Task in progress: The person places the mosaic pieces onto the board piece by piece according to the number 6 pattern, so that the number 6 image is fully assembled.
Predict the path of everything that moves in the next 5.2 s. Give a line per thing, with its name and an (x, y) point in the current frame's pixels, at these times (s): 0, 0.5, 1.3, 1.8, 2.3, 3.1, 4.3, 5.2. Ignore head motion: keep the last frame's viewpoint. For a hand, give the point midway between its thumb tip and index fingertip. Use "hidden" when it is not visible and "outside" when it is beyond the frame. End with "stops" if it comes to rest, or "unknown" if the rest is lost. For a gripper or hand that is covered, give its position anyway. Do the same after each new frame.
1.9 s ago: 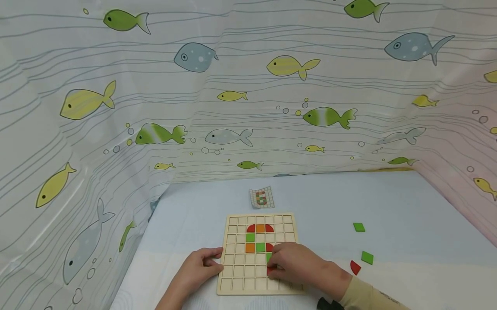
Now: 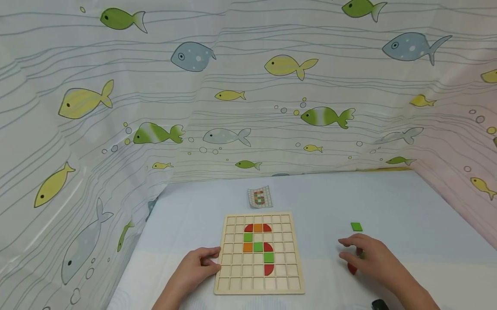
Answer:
green square mosaic tile: (363, 254) (364, 254) (365, 253) (361, 251) (337, 250) (306, 255) (273, 261) (258, 270)
right hand: (334, 252) (352, 254) (359, 259) (355, 257) (331, 255) (299, 260) (265, 267) (252, 276)

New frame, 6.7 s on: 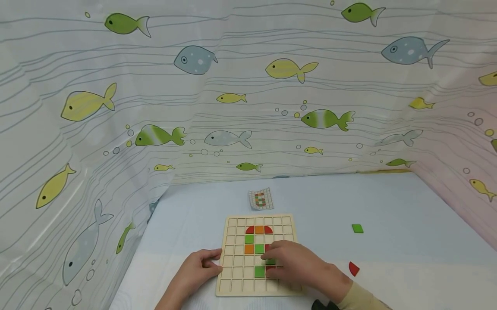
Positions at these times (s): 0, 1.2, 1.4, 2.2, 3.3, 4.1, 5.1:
red quarter-circle mosaic tile: (354, 269) hidden hidden hidden (348, 266) (345, 265) (299, 259)
right hand: (257, 271) (304, 265) (312, 263) (338, 263) (343, 273) (341, 272) (295, 266)

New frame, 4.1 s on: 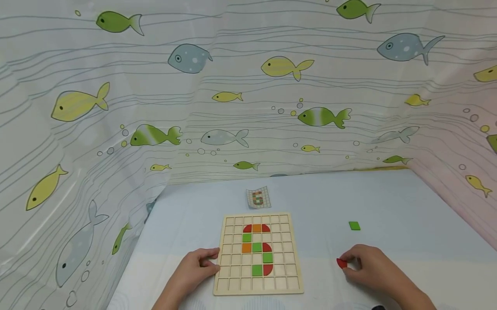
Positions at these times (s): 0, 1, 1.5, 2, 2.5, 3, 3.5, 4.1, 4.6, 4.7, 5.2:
red quarter-circle mosaic tile: (342, 263) (296, 257) (273, 257) (255, 261) (248, 268) stops
right hand: (338, 269) (292, 264) (267, 264) (249, 268) (241, 276) (239, 277) (240, 277) (250, 265) (269, 252) (273, 250) (287, 242)

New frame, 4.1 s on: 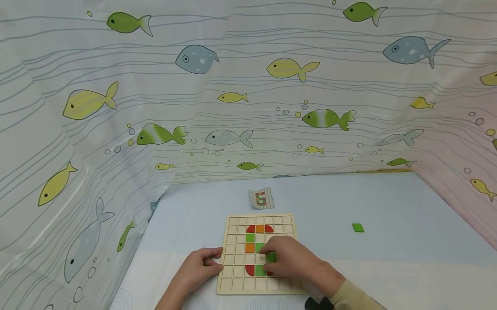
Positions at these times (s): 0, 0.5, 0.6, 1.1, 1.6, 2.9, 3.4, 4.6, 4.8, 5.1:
right hand: (254, 264) (273, 252) (277, 250) (291, 242) (305, 233) (348, 225) (350, 231) (347, 233) stops

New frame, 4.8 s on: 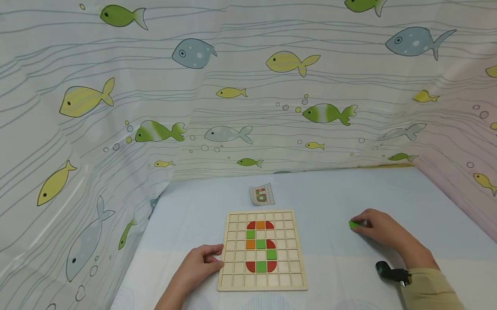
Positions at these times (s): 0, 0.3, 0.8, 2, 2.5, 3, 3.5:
green square mosaic tile: (354, 225) (352, 225) (329, 224) (265, 244) (255, 252) (251, 255) (251, 255)
right hand: (347, 229) (344, 229) (321, 227) (257, 247) (245, 256) (241, 260) (240, 261)

